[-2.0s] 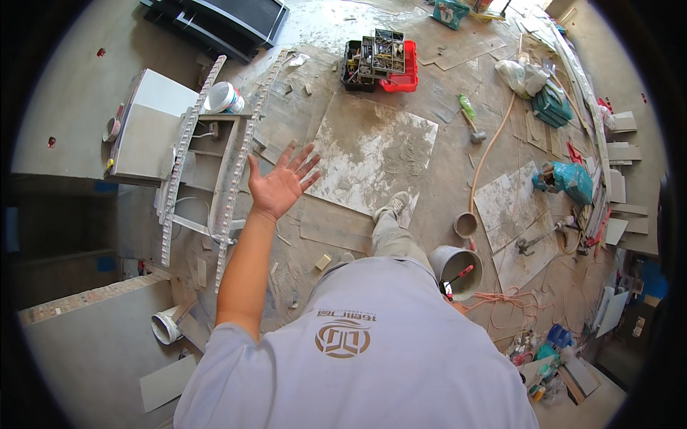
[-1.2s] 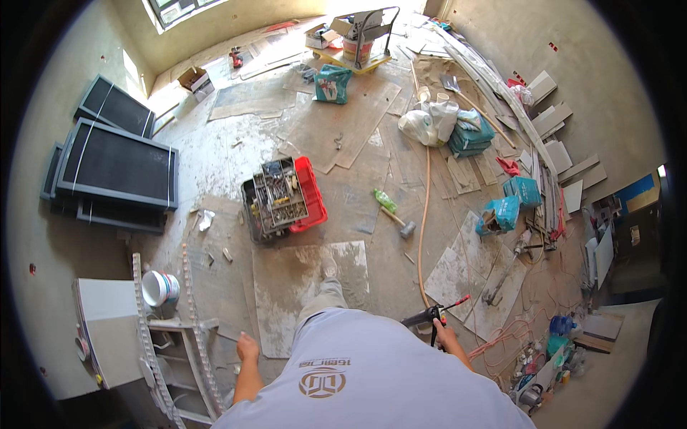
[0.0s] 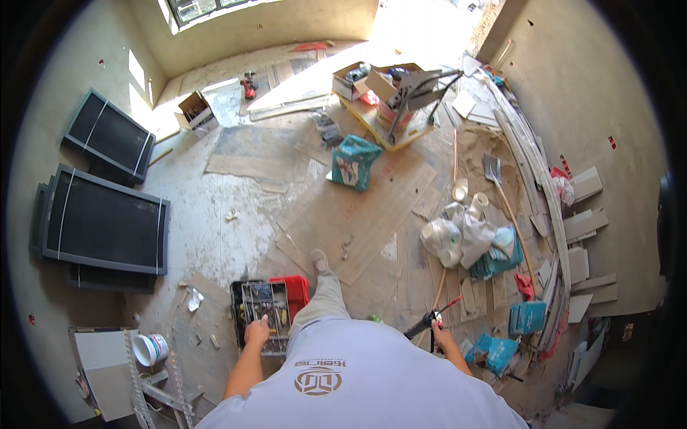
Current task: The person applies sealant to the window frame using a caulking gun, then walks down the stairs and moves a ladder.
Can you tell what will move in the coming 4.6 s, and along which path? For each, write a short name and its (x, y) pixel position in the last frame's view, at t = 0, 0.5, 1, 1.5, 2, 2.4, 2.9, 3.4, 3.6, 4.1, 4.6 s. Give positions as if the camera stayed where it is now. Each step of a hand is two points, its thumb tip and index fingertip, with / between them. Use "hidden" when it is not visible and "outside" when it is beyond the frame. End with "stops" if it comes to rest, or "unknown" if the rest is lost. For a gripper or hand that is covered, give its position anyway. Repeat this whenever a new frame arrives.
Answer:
black caulking gun with red nozzle: (427, 321) (400, 227) (357, 140) (333, 82) (322, 65) (313, 37) (309, 15) (291, 10) (288, 10) stops
left hand: (264, 317)/(262, 325) (238, 212)/(235, 214) (223, 203)/(223, 209) (233, 144)/(232, 151) (222, 85)/(221, 89) (242, 61)/(240, 66) (244, 48)/(243, 52) (242, 36)/(240, 41) (256, 28)/(253, 32) (268, 9)/(266, 13) (259, 27)/(256, 33)
right hand: (432, 321)/(434, 340) (405, 233)/(417, 254) (358, 143)/(371, 164) (337, 89)/(348, 102) (323, 72)/(334, 81) (316, 42)/(326, 48) (313, 19)/(320, 21) (294, 13)/(299, 15) (288, 13)/(293, 16) (288, 17)/(290, 19) (301, 14)/(305, 14)

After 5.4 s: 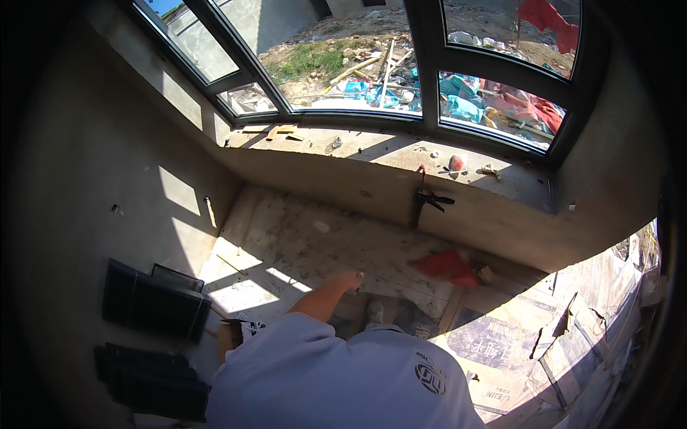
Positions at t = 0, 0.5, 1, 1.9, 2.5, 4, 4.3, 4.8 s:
left hand: (366, 276)/(357, 281) (477, 305)/(469, 301) (473, 300)/(465, 295) (574, 287)/(566, 284) (612, 242)/(606, 241) (562, 135)/(558, 138) (564, 170)/(560, 177) (566, 138)/(561, 145)
right hand: (461, 394)/(457, 399) outside outside (579, 401)/(575, 402) (638, 315)/(635, 319) (604, 147)/(605, 151) (570, 121)/(571, 125) (541, 103)/(542, 106)

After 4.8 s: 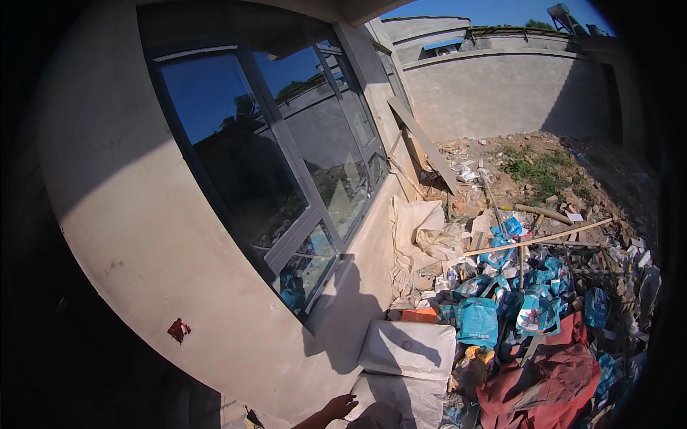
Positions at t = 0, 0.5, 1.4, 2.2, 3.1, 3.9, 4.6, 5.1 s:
strip of protective film tape: hidden hidden hidden hidden (209, 53) (223, 52) stops
left hand: (356, 404)/(353, 398) (344, 409)/(340, 407) (332, 333)/(330, 328) (307, 288)/(299, 278) (214, 223)/(202, 215) (212, 225)/(200, 218) stops
right hand: (455, 403)/(456, 409) (453, 412)/(456, 417) (481, 364)/(484, 369) (427, 260)/(429, 264) (176, 66)/(175, 64) (151, 57)/(150, 57) (154, 57)/(151, 58) (157, 58)/(153, 59)

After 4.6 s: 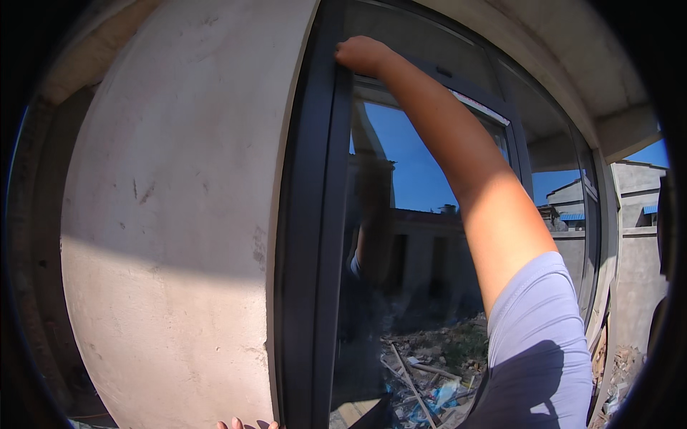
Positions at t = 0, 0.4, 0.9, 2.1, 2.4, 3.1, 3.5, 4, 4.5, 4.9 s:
strip of protective film tape: (472, 104) (477, 106) (492, 113) (625, 219) (612, 392) hidden hidden hidden hidden hidden
left hand: outside/(240, 426) outside/(242, 428) outside/(243, 428) outside/(237, 423) outside outside outside outside outside outside
right hand: (351, 58)/(348, 59) (356, 61)/(348, 59) (376, 69)/(372, 63) (655, 254)/(657, 256) unknown

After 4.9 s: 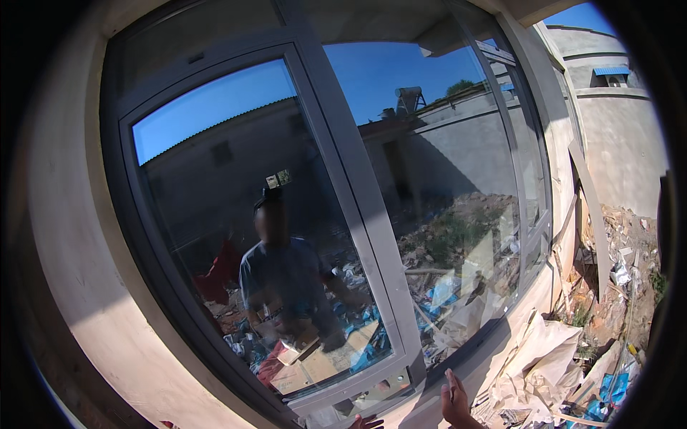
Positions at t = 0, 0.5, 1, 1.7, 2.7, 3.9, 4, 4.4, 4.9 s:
left hand: (379, 416)/(389, 420) (430, 410)/(439, 381) (426, 396)/(449, 413) outside (383, 427)/(383, 417) outside outside outside outside
right hand: (446, 391)/(450, 375) (435, 405)/(417, 404) (444, 426)/(448, 413) outside outside outside outside outside outside

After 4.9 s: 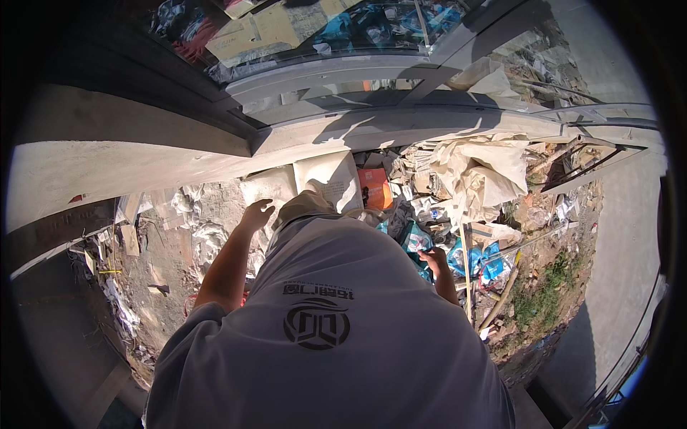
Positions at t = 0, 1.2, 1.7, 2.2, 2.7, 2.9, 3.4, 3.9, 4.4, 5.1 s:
left hand: (273, 208)/(270, 201) (336, 295)/(334, 296) (308, 298)/(307, 296) (335, 300)/(335, 301) (249, 285)/(250, 285) (209, 281)/(208, 280) (190, 298)/(193, 297) (109, 249)/(114, 233) (115, 220)/(116, 223) (89, 148)/(89, 153)
right hand: (418, 251)/(420, 256) (360, 149)/(367, 146) (307, 152)/(309, 146) (270, 172)/(276, 163) (264, 164)/(269, 161) (242, 177)/(248, 174) (195, 206)/(200, 204) (115, 243)/(109, 241) (160, 118)/(166, 113) (136, 122)/(142, 120)

